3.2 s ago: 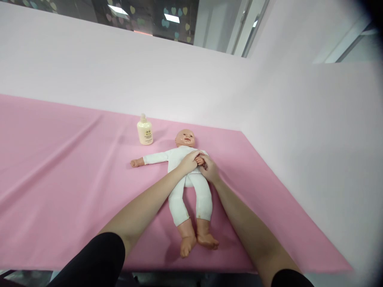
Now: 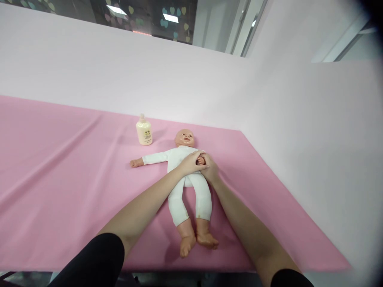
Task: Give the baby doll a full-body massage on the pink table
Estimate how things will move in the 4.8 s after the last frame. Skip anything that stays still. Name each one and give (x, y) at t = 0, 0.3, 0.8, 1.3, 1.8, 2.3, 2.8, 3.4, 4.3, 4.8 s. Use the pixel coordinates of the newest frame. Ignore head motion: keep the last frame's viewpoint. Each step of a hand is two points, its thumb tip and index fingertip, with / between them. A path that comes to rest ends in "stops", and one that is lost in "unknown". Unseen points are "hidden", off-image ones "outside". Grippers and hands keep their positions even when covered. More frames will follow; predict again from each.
left hand: (208, 166)/(207, 154) (206, 162)/(205, 152) (201, 155)/(202, 151) (199, 153)/(201, 151) (202, 156)/(202, 151) (203, 162)/(202, 151) (204, 159)/(200, 153) (200, 153)/(201, 153) (204, 158)/(205, 154) (206, 162)/(203, 158)

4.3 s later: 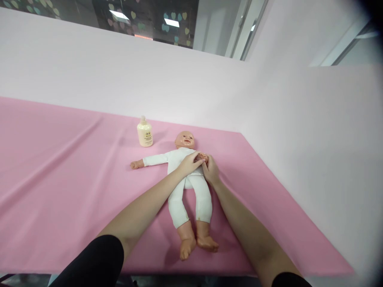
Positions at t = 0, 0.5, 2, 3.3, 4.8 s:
right hand: (203, 160)/(202, 155) (201, 163)/(201, 157) (201, 162)/(201, 158) (202, 164)/(200, 158) (197, 167)/(198, 157)

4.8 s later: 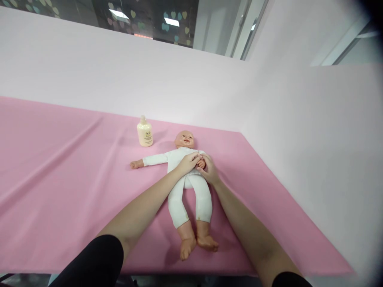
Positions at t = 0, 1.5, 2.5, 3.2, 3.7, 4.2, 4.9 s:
left hand: (202, 156)/(202, 160) (205, 162)/(205, 159) (205, 162)/(205, 159) (206, 163)/(205, 156) (207, 163)/(204, 156) (203, 163)/(204, 154) (204, 160)/(208, 156)
right hand: (197, 167)/(198, 157) (201, 161)/(201, 156) stops

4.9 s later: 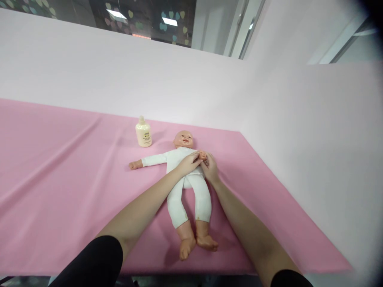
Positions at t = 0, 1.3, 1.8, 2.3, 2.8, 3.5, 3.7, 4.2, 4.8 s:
left hand: (203, 160)/(207, 156) (203, 164)/(207, 160) (191, 156)/(195, 156) (181, 161)/(179, 155) unknown
right hand: (200, 159)/(200, 151) (211, 154)/(213, 153) (224, 155)/(224, 156) (217, 157)/(219, 154) (186, 171)/(185, 173) (169, 165)/(168, 154) (166, 173)/(165, 156) (173, 170)/(168, 157) (172, 168)/(168, 155)

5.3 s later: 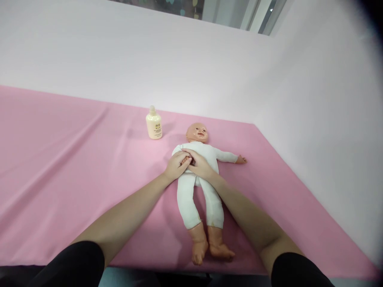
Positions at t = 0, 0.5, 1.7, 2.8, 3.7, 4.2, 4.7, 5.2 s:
left hand: (190, 158)/(192, 161) (185, 155)/(191, 159) (189, 157)/(191, 162) (190, 159)/(189, 157) (185, 161)/(184, 148) (188, 161)/(187, 154) (190, 161)/(189, 156) (190, 161)/(187, 159)

